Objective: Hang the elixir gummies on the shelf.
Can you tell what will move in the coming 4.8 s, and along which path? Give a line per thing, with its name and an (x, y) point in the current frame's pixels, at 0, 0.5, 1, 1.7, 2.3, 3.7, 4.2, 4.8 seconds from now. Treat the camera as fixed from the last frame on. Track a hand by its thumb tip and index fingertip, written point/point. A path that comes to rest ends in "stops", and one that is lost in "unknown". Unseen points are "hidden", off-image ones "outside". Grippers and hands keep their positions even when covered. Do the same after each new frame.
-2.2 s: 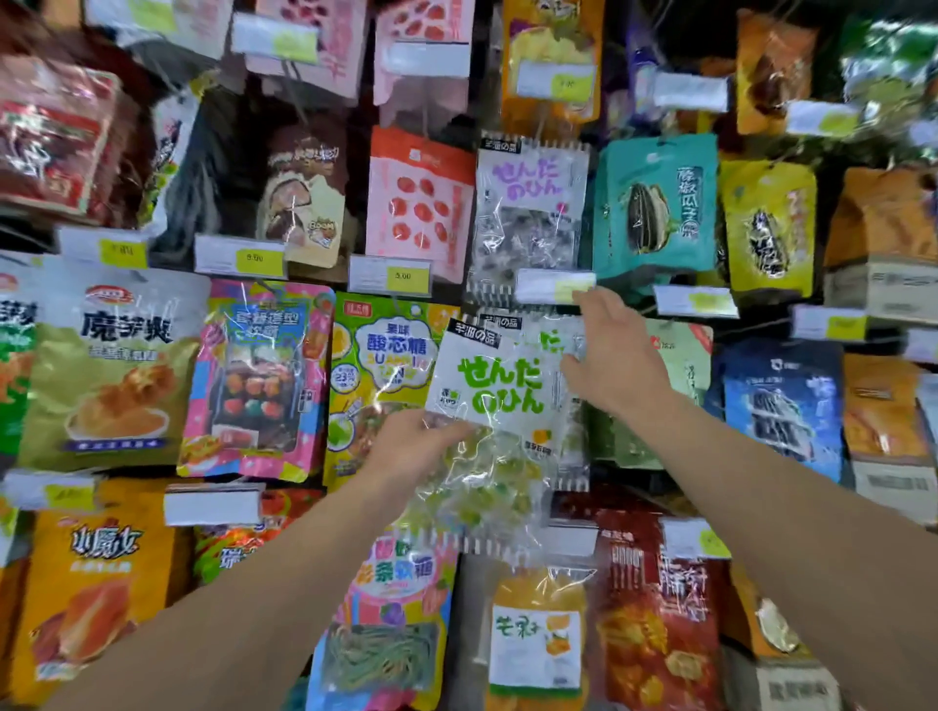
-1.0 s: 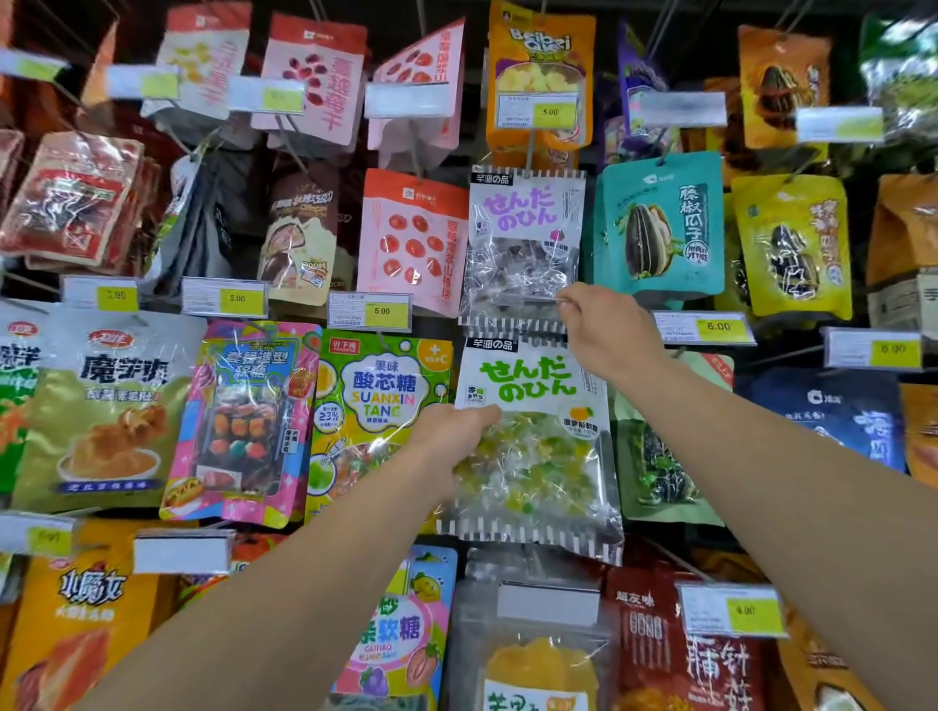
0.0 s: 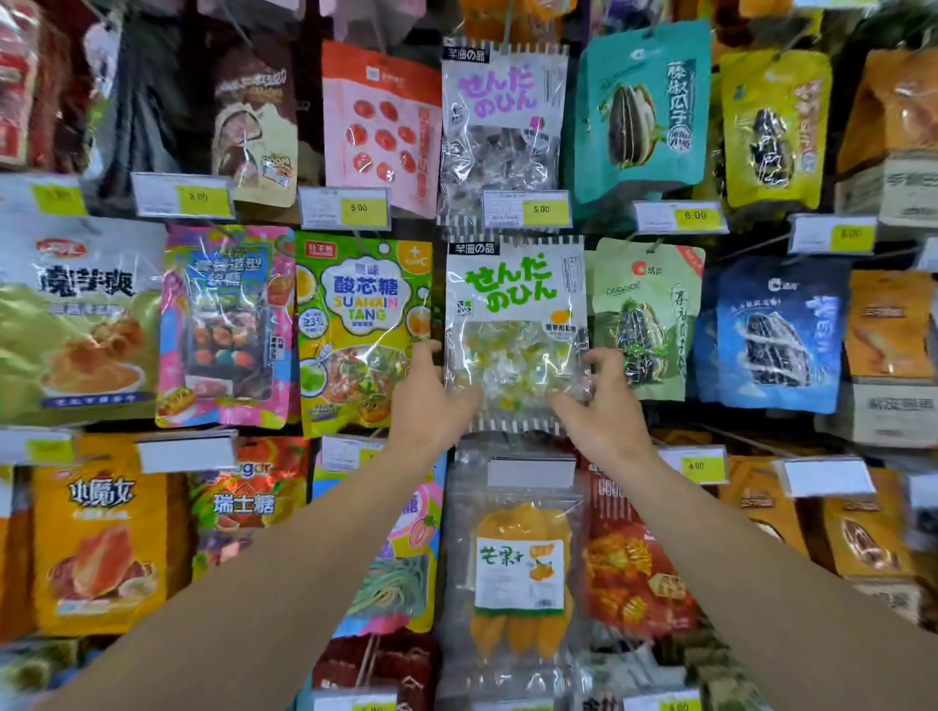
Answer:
left hand: (483, 382)/(451, 351) (468, 416)/(453, 364) (345, 589)/(356, 521) outside outside outside outside outside
right hand: (549, 390)/(578, 358) (528, 407)/(563, 368) (400, 606)/(442, 530) unknown

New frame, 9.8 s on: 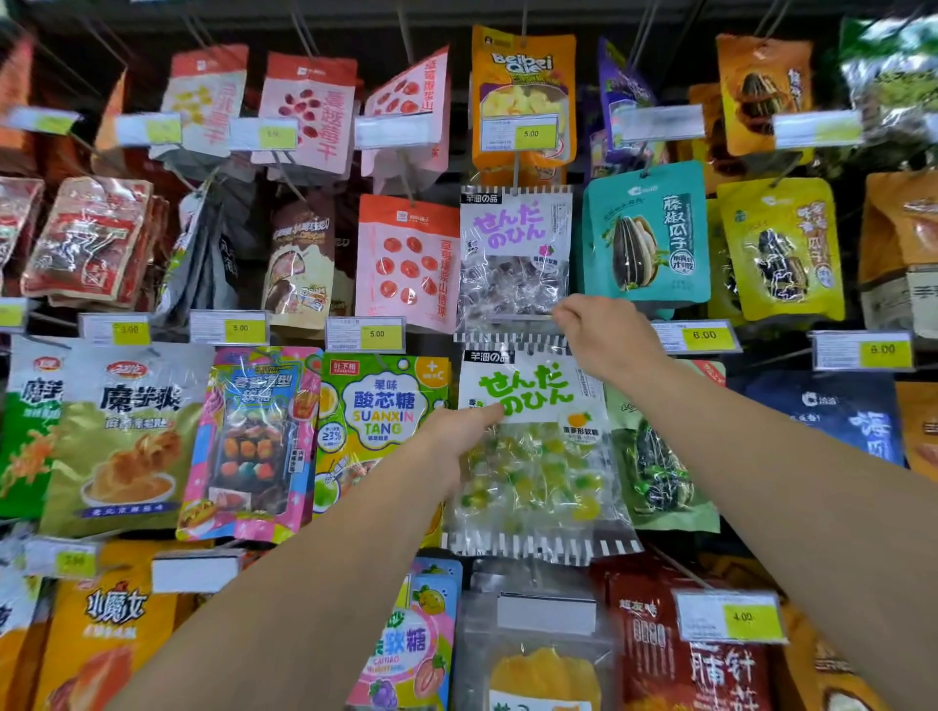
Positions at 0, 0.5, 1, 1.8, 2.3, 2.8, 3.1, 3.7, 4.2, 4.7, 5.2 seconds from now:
green-lettered clear gummy bag: (535, 447) (529, 457) (528, 451) (529, 447) (548, 453) (583, 454) stops
left hand: (518, 402)/(488, 420) (508, 411)/(467, 419) (490, 487)/(462, 456) (481, 507)/(462, 442) (400, 475)/(387, 438) (339, 445)/(328, 438) (331, 435)/(323, 436) (327, 425)/(315, 428) (325, 442)/(312, 446) (242, 448)/(229, 438) (213, 455)/(200, 438)
right hand: (561, 306)/(558, 320) (553, 393)/(567, 345) (560, 504)/(587, 435) (558, 497)/(579, 446) (467, 476)/(478, 433) (384, 483)/(411, 440) (385, 482)/(417, 436) (370, 472)/(410, 407) (368, 475)/(400, 414) (320, 475)/(338, 429) (261, 471)/(285, 424)

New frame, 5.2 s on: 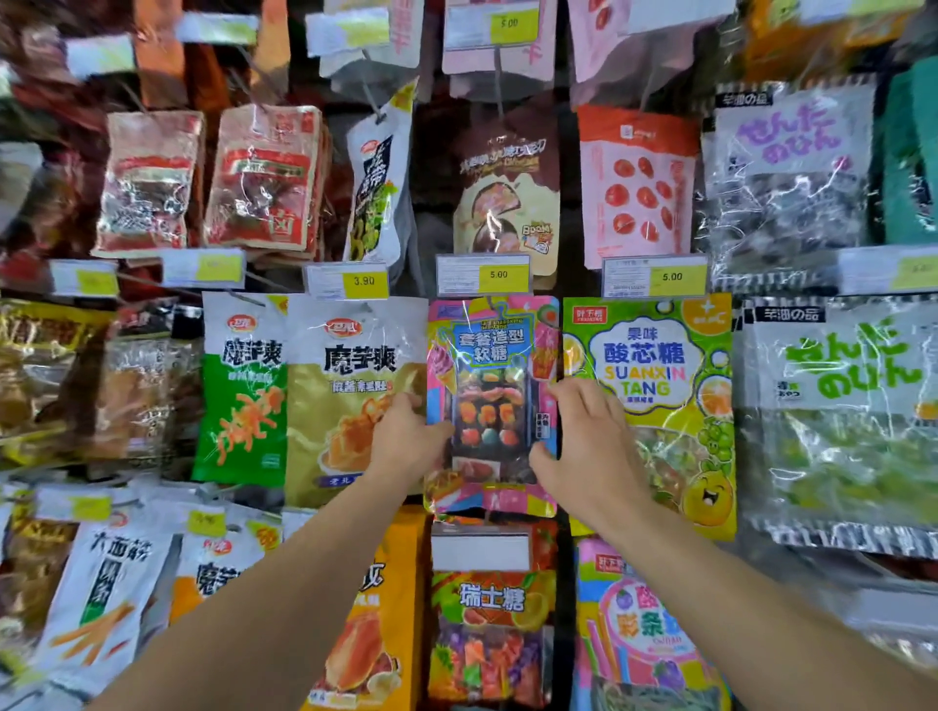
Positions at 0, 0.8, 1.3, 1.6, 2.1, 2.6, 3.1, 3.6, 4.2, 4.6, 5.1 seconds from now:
pink and blue gummy candy bag: (492, 405) (498, 404) (516, 406) stops
gold and white konjac snack bag: (353, 399) (357, 395) (353, 394) (347, 400) (369, 401) (370, 396) (374, 402) (384, 406) (382, 402) (385, 401) (399, 398)
left hand: (447, 422)/(420, 402) (394, 404)/(391, 391) (297, 399)/(290, 423) (283, 386)/(291, 399) (304, 403)/(302, 414) (296, 401)/(292, 398) (299, 414)/(289, 413) (301, 407)/(306, 416) (296, 408)/(300, 411) (301, 418)/(309, 426) (314, 413)/(319, 414)
right hand: (538, 442)/(551, 388) (483, 450)/(495, 396) (372, 446)/(388, 397) (356, 445)/(385, 376) (367, 449)/(402, 380) (366, 443)/(405, 382) (371, 441)/(391, 367) (378, 450)/(400, 378) (372, 446)/(404, 384) (366, 452)/(400, 390) (369, 454)/(395, 392)

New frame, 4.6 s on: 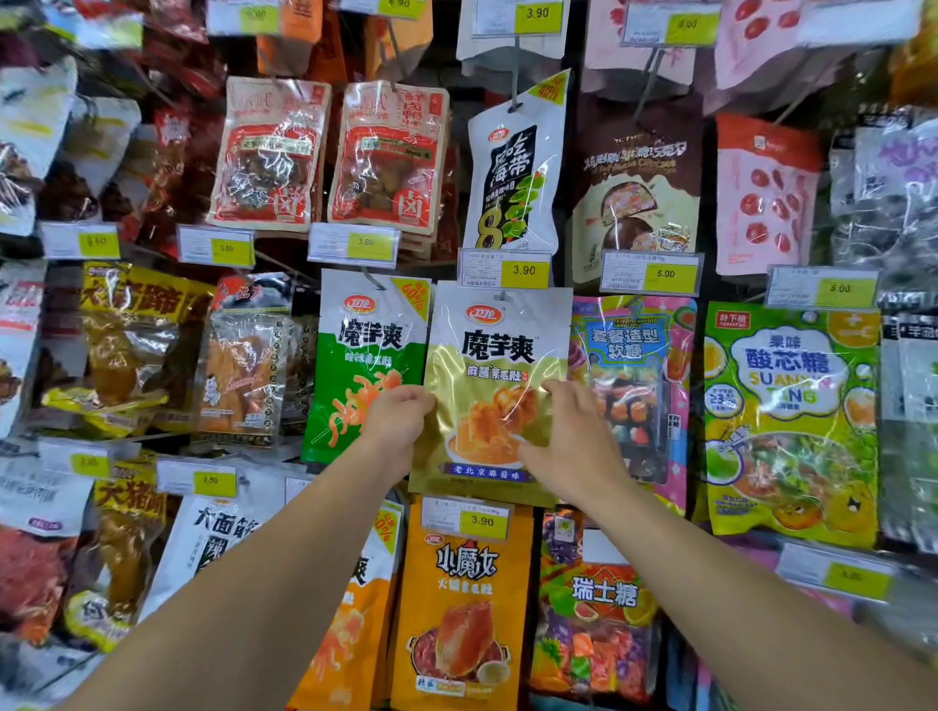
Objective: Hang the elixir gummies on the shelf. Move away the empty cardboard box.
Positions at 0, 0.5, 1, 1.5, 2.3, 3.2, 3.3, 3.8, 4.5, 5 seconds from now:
left hand: (430, 403)/(444, 411) (440, 398)/(444, 400) (440, 446)/(424, 420) outside unknown
right hand: (515, 440)/(542, 381) (516, 443)/(535, 383) (516, 502)/(530, 431) outside unknown

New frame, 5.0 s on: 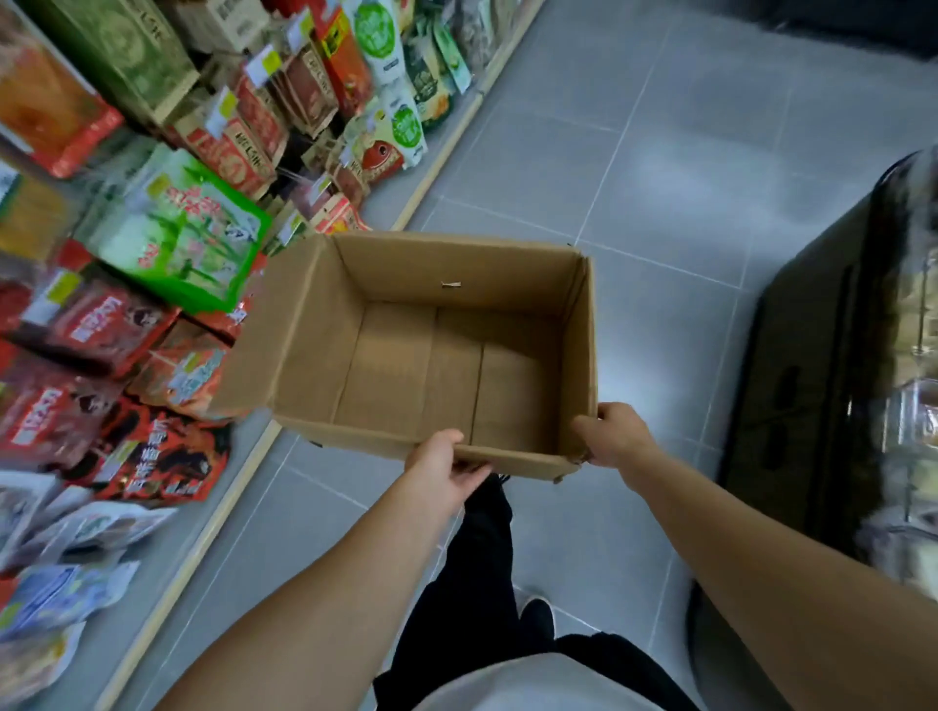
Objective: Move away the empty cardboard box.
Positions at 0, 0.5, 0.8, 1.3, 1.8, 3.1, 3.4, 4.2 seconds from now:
open cardboard box: (437, 356) outside outside outside outside outside outside outside
left hand: (467, 435)/(466, 444) (590, 209)/(586, 210) (658, 129)/(653, 138) (743, 2)/(732, 17) outside outside outside outside
right hand: (578, 424)/(575, 434) (683, 230)/(679, 244) (746, 152)/(741, 173) (823, 20)/(812, 44) outside outside outside outside

